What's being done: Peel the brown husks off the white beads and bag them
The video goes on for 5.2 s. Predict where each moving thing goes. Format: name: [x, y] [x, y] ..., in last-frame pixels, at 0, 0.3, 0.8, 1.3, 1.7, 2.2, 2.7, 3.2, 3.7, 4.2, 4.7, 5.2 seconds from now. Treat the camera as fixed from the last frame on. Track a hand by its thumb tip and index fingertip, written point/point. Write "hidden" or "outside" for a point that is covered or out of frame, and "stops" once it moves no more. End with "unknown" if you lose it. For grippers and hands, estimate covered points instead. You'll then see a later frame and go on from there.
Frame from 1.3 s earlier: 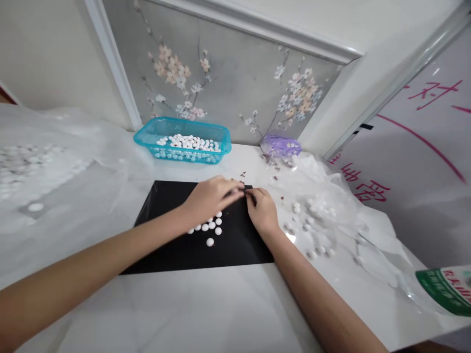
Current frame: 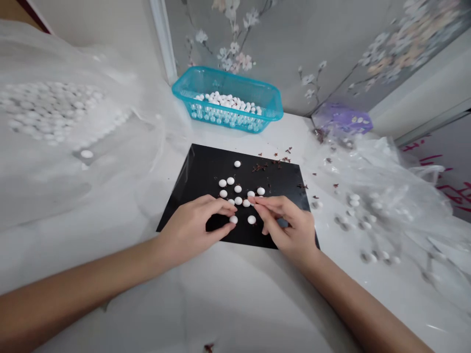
white bead: [233, 220] [236, 221] [235, 221] [235, 221] [235, 222] [232, 219] [229, 211] hidden hidden hidden hidden hidden
handful of white beads: [241, 196] [241, 196] [241, 196] [241, 196] [241, 196] [241, 196] [241, 196] [241, 196] [247, 200] [245, 198] [242, 199] [229, 101]
left hand: [231, 222]/[235, 216] [234, 225]/[235, 218] [235, 225]/[233, 215] [235, 225]/[232, 218] [237, 226]/[231, 220] [231, 223]/[232, 218] [229, 217]/[229, 210] [239, 172]/[243, 163] [259, 230]/[270, 189] [258, 200]/[256, 199] [257, 195]/[250, 199] [246, 111]/[240, 117]
right hand: [261, 211]/[256, 204] [251, 217]/[246, 215] [246, 225]/[240, 226] [249, 233]/[236, 231] [246, 234]/[236, 235] [245, 231]/[235, 227] [288, 184]/[273, 195] [287, 181]/[272, 193] [293, 179]/[278, 194] [292, 178]/[278, 193] [291, 179]/[277, 193] [282, 180]/[272, 195]

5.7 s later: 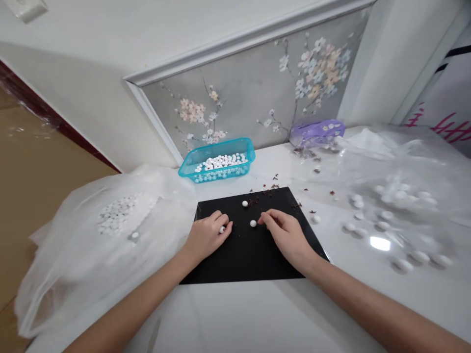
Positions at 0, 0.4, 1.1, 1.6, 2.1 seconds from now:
handful of white beads: [222, 229] [225, 231] [238, 238] [237, 234] [210, 139]
white bead: [253, 224] [253, 223] [246, 233] [246, 229] hidden
left hand: [227, 224]/[224, 229] [236, 226]/[229, 231] [248, 235]/[239, 236] [250, 233]/[242, 235] [219, 143]/[214, 148]
right hand: [262, 213]/[261, 228] [256, 225]/[254, 225] [253, 229]/[261, 245] [256, 221]/[257, 235] [255, 219]/[254, 232]

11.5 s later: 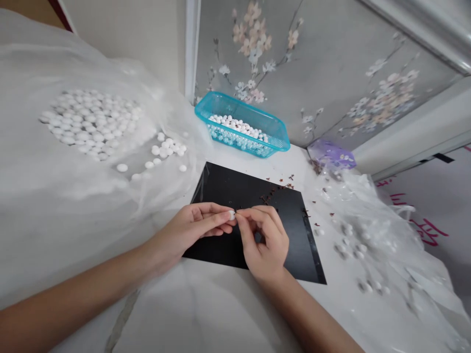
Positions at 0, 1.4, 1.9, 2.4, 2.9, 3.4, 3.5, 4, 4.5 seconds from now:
white bead: [232, 214] hidden [222, 198] [222, 204] [217, 210] stops
white bead: hidden hidden hidden hidden hidden hidden hidden [191, 171] [221, 226]
left hand: [232, 215]/[235, 218] [227, 212]/[229, 217] [215, 196]/[221, 200] [221, 202]/[223, 203] [187, 171]/[188, 164] [159, 164]/[162, 158] [161, 165]/[159, 157] [192, 181]/[194, 173] [222, 228]/[228, 215]
right hand: [243, 218]/[238, 218] [233, 223]/[225, 216] [280, 194]/[279, 189] [273, 197]/[270, 191] [269, 198]/[265, 193] [273, 197]/[268, 191] [273, 198]/[268, 194] [276, 193]/[272, 192] [245, 209]/[244, 209]

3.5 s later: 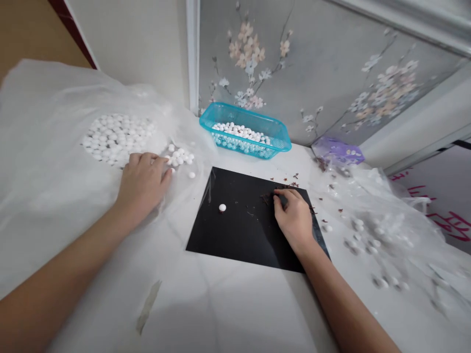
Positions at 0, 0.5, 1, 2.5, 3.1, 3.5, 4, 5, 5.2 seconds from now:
white bead: hidden [199, 175] [229, 225] [229, 223] [242, 222] stops
left hand: [173, 171]/[171, 165] [201, 183]/[202, 177] [230, 225]/[235, 213] [230, 225]/[231, 213] [217, 205]/[223, 194] [174, 174]/[177, 170] [191, 183]/[195, 175] [231, 231]/[226, 230] [232, 232]/[225, 232]
right hand: [277, 196]/[273, 193] [279, 191]/[276, 191] [250, 207]/[249, 207] [244, 219]/[241, 224] [275, 197]/[269, 196] [279, 194]/[276, 194] [277, 195]/[273, 193] [237, 223]/[235, 225] [236, 226]/[234, 230]

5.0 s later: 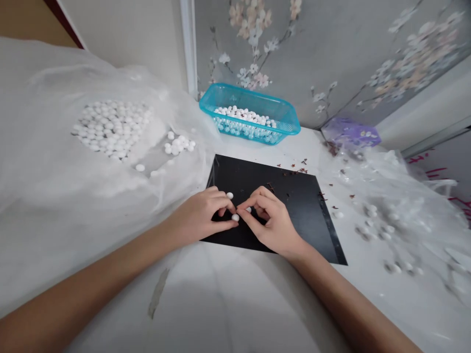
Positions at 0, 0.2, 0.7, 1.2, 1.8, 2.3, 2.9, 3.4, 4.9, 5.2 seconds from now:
white bead: [235, 217] [235, 216] [233, 218] [227, 211] [218, 202] stops
white bead: hidden hidden hidden hidden hidden hidden hidden [176, 144] [235, 215] [234, 216]
left hand: [236, 219]/[231, 218] [237, 220]/[230, 220] [234, 223]/[229, 222] [231, 222]/[227, 222] [213, 184]/[217, 176] [171, 166]/[172, 166] [170, 165]/[172, 168] [180, 153]/[184, 142] [238, 219]/[241, 200] [238, 220]/[240, 200]
right hand: [243, 211]/[240, 213] [242, 214]/[239, 218] [241, 226]/[236, 226] [232, 226]/[236, 229] [279, 181]/[281, 173] [291, 182]/[282, 180] [288, 180]/[283, 178] [283, 180]/[279, 180] [244, 219]/[239, 224] [243, 221]/[239, 227]

